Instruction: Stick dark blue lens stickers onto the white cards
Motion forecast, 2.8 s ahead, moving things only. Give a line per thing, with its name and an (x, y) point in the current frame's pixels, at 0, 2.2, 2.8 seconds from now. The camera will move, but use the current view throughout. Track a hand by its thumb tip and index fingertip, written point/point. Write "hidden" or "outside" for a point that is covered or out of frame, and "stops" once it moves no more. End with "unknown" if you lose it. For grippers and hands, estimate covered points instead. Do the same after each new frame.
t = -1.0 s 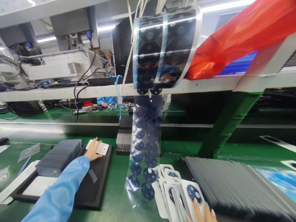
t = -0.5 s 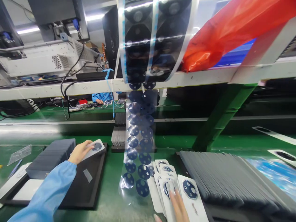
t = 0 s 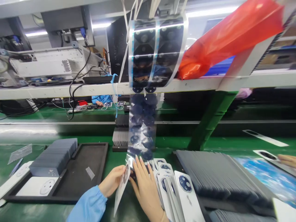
white card with camera cutout: (122, 187) outside outside
round dark blue lens sticker: hidden outside (134, 208)
left hand: (128, 168)/(131, 173) outside (127, 208)/(130, 198)
right hand: (134, 176)/(132, 162) outside (134, 206)/(138, 203)

